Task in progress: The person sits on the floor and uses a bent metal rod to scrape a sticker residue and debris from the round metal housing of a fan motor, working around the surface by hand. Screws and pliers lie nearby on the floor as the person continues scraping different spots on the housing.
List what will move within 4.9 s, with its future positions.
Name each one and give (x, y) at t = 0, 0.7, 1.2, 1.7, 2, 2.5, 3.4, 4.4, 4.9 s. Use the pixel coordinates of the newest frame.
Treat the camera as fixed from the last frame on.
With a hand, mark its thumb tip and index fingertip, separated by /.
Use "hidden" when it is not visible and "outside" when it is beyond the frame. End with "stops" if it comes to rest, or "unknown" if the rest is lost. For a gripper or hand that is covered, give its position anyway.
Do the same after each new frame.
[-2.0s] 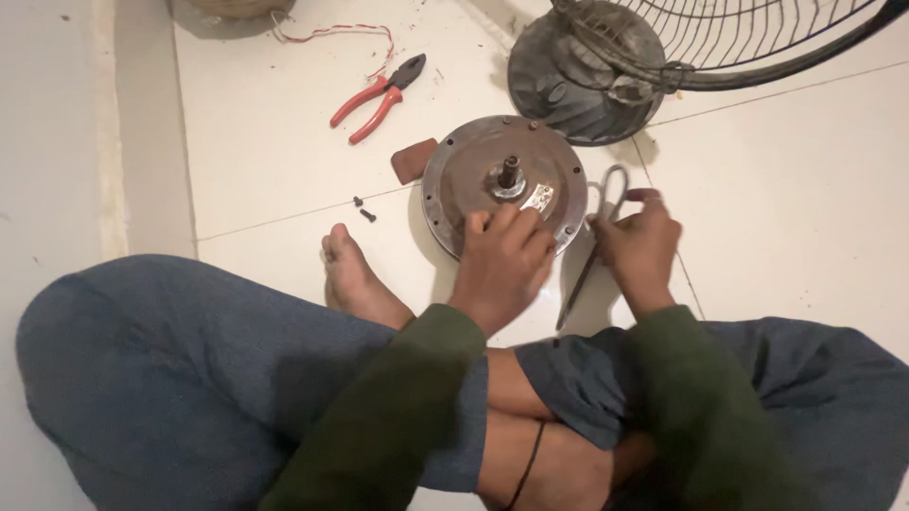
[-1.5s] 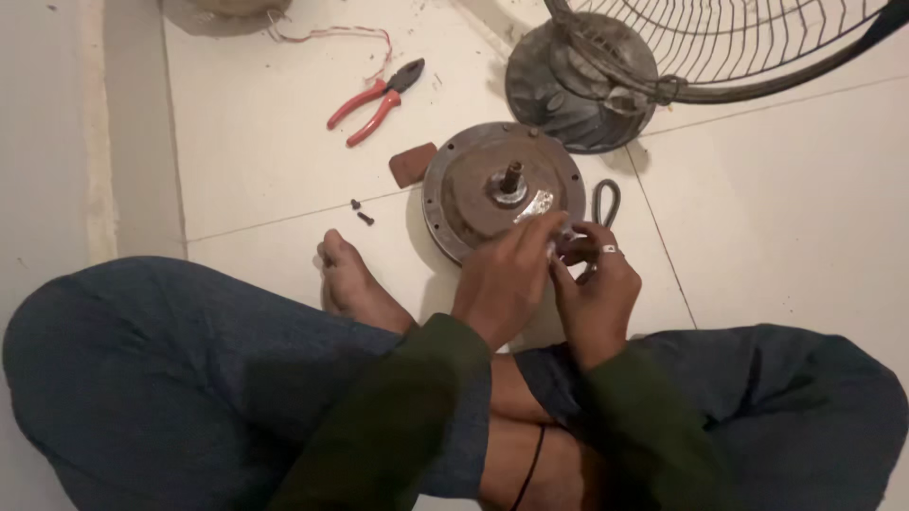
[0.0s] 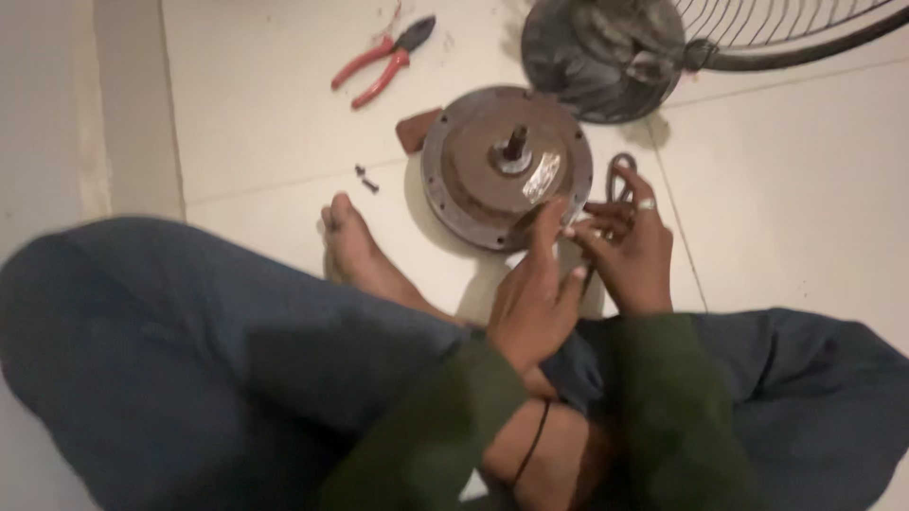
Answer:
left hand: (579, 276)/(555, 201) (587, 279)/(550, 209) (580, 273)/(547, 197) (590, 280)/(548, 212) (617, 299)/(564, 231) (598, 252)/(566, 183) (596, 271)/(555, 214) (578, 214)/(573, 186) (577, 206)/(574, 195)
right hand: (571, 228)/(614, 167) (574, 226)/(601, 172) (571, 238)/(609, 166) (572, 230)/(606, 165) (582, 212)/(596, 177) (583, 216)/(600, 181) (583, 206)/(584, 190) (643, 197)/(619, 198) (632, 199)/(612, 198)

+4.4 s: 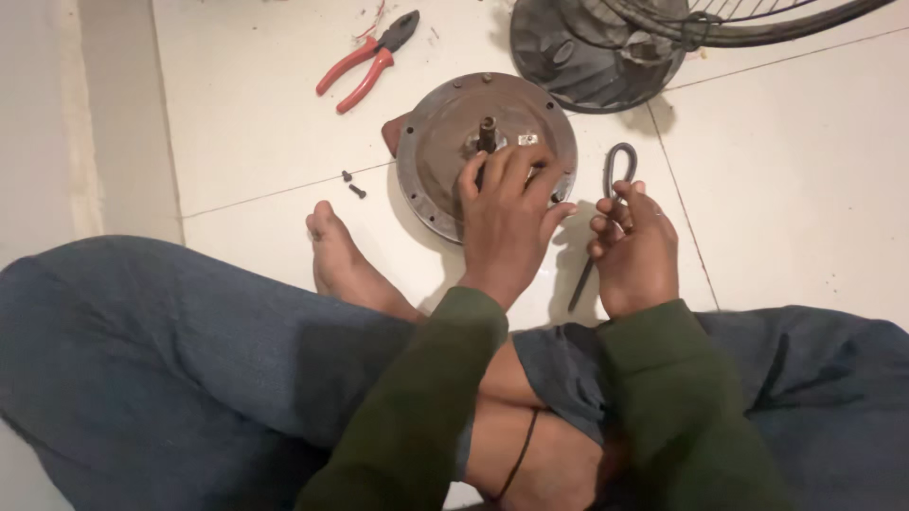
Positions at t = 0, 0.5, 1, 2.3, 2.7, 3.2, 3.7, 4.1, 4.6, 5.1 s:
bent metal rod with loop handle: (602, 224) (602, 224) (602, 224) (602, 224) (602, 224) (602, 224) (602, 224) (593, 224) (636, 199) (629, 162)
small dark screw: (555, 197) hidden hidden hidden (557, 202) (451, 188) (363, 177) stops
left hand: (566, 211)/(559, 181) (566, 202)/(562, 190) (572, 212)/(564, 180) (564, 209)/(564, 188) (564, 210)/(558, 193) (424, 138)/(394, 132) (341, 151)/(344, 147) (519, 155)/(474, 124) (508, 128)/(494, 108) (511, 128)/(499, 104)
right hand: (643, 188)/(618, 190) (631, 191)/(611, 191) (631, 190)/(611, 192) (617, 191)/(606, 193) (613, 188)/(606, 192) (608, 185)/(600, 189) (600, 188)/(600, 188) (586, 226)/(632, 167) (643, 187)/(659, 180) (585, 175)/(618, 168)

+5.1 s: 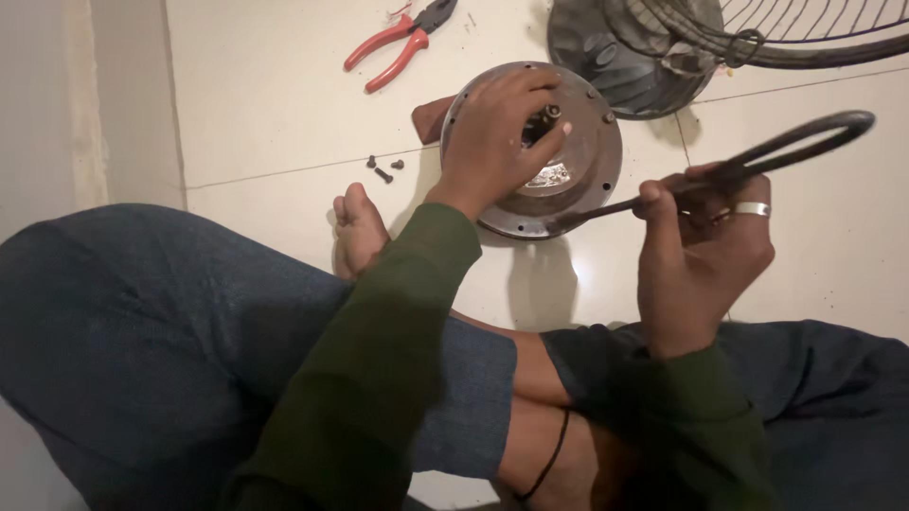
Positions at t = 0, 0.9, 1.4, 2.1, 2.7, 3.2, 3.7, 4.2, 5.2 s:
bent metal rod with loop handle: (710, 177) (654, 159) (639, 168) (648, 165) (630, 157) (649, 146) (629, 143) (626, 173) (617, 158)
left hand: (563, 130)/(553, 104) (553, 218)/(568, 204) (533, 218)/(564, 200) (543, 218)/(556, 210) (536, 221)/(566, 204) (551, 221)/(560, 206) (545, 220)/(556, 197) (557, 218)/(571, 199) (564, 213)/(558, 197)
right hand: (652, 185)/(687, 181) (611, 174)/(641, 174) (595, 180)/(617, 169) (604, 177)/(638, 158) (598, 171)/(609, 134) (592, 166)/(618, 167) (604, 171)/(629, 120) (593, 180)/(597, 143) (598, 186)/(600, 157)

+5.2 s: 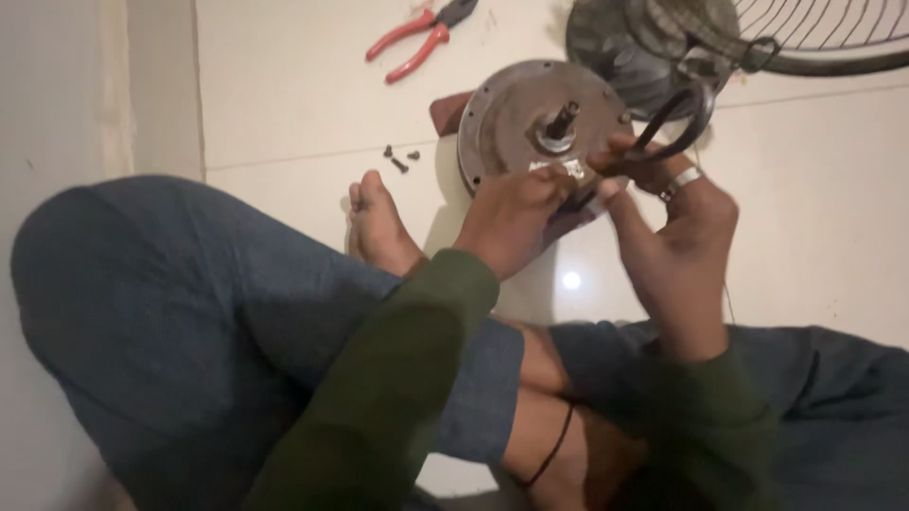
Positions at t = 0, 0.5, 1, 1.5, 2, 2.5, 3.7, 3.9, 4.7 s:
bent metal rod with loop handle: (635, 153) (666, 144) (659, 146) (657, 149) (796, 181) (781, 177) (694, 189) (693, 189) (682, 192)
left hand: (577, 210)/(572, 194) (584, 217)/(589, 191) (581, 216)/(581, 198) (565, 217)/(580, 196) (570, 222)/(569, 217) (584, 228)/(573, 219) (569, 230)/(579, 219) (584, 230)/(564, 219) (572, 225)/(569, 213)
right hand: (614, 181)/(617, 152) (618, 179)/(648, 144) (622, 172)/(638, 143) (628, 169)/(643, 161) (782, 186)/(799, 166) (744, 189)/(757, 170) (678, 197)/(680, 180) stops

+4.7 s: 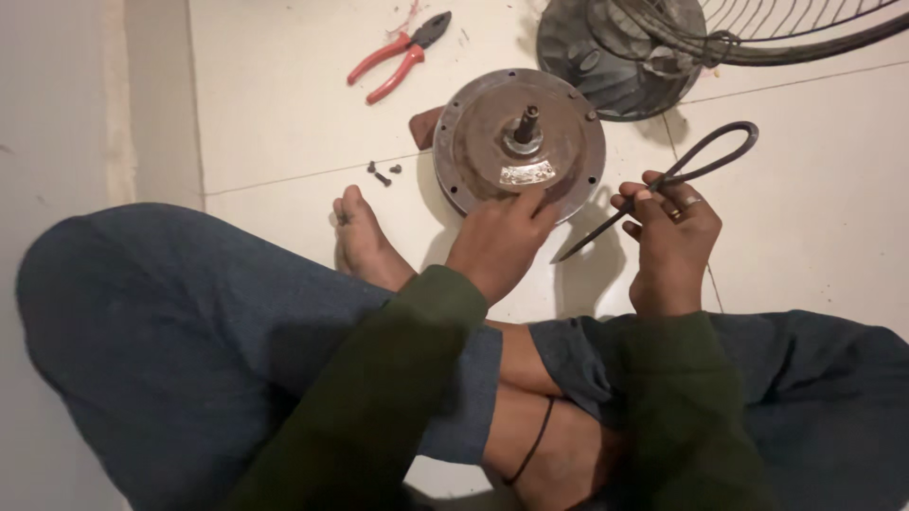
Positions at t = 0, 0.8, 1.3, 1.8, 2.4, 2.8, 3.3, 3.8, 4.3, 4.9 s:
right hand: (644, 194)/(648, 176) (637, 196)/(639, 178) (633, 198)/(633, 182) stops

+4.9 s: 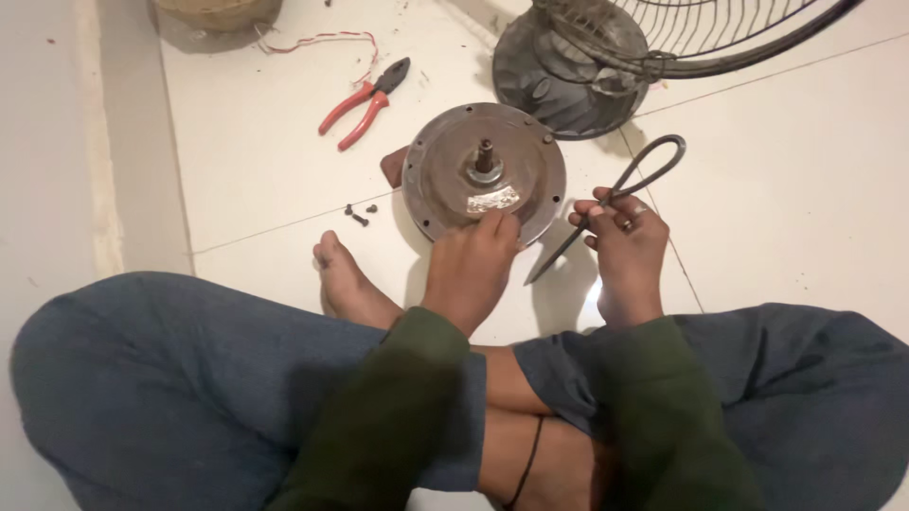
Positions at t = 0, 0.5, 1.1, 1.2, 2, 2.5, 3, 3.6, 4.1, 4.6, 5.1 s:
small dark screw: hidden hidden hidden hidden hidden hidden hidden hidden hidden (508, 225) (349, 157)
left hand: (524, 248)/(506, 236) (528, 241)/(508, 233) (532, 249)/(512, 226) (528, 244)/(513, 232) (529, 244)/(514, 225) (528, 244)/(506, 221) (527, 232)/(503, 235) (522, 250)/(510, 216) (534, 236)/(506, 235) (523, 229)/(496, 235) (354, 162)/(349, 152)

